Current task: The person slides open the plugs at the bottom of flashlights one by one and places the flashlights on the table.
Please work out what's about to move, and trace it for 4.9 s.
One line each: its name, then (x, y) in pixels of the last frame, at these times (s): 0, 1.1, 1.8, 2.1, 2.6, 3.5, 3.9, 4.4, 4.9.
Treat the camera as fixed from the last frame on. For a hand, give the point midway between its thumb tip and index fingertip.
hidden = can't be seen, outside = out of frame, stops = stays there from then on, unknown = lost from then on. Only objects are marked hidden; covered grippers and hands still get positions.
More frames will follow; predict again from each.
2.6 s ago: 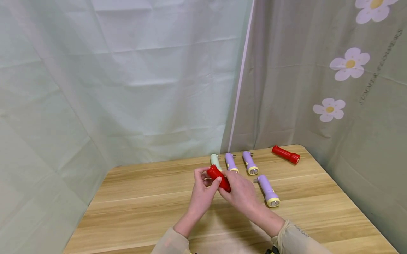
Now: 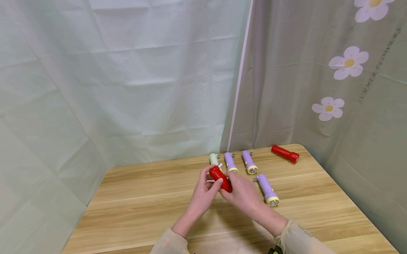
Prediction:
red flashlight: (222, 180) (245, 168) (266, 156) (268, 156) (268, 158) (266, 158) (266, 158) (269, 160) (269, 160)
left hand: (212, 173) (220, 181) (226, 199) (228, 204) (229, 207) (230, 207) (231, 207) (234, 205) (240, 203)
right hand: (215, 185) (238, 173) (260, 159) (263, 160) (262, 164) (259, 163) (259, 164) (265, 158) (282, 151)

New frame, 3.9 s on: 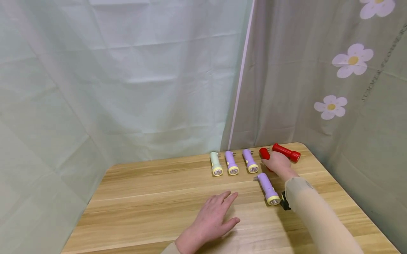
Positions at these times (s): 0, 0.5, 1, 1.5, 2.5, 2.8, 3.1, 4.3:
left hand: (232, 206) (235, 205) (241, 202) (248, 197) unknown
right hand: (260, 163) (266, 157) (284, 150) (286, 152) (284, 158) stops

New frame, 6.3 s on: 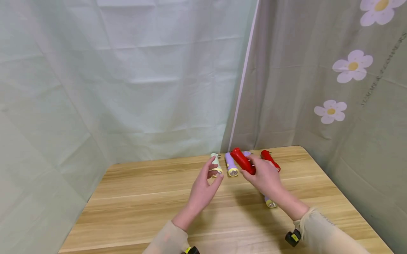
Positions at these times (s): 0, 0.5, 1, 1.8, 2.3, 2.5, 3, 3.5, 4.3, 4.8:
red flashlight: (244, 162) (229, 168) (224, 170) (220, 175) (220, 177) stops
left hand: (213, 166) (215, 162) (212, 164) (209, 169) (209, 171) stops
right hand: (237, 165) (222, 171) (219, 174) (213, 177) (214, 180) (214, 180) (213, 182) stops

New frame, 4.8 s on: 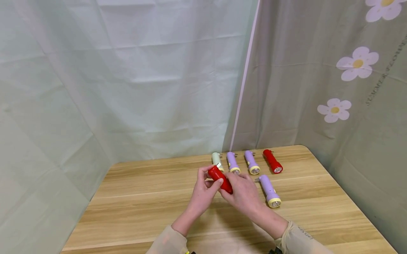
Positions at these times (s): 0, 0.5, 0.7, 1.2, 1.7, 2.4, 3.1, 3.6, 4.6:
red flashlight: (221, 180) (221, 179) (222, 179) (225, 178) (236, 174) (257, 167) (284, 148) (291, 147) (290, 155)
left hand: (212, 174) (212, 172) (212, 172) (215, 170) (224, 168) (229, 176) (245, 197) (251, 205) (251, 207)
right hand: (215, 184) (215, 183) (216, 182) (221, 182) (230, 179) (251, 171) (279, 152) (285, 152) (285, 162)

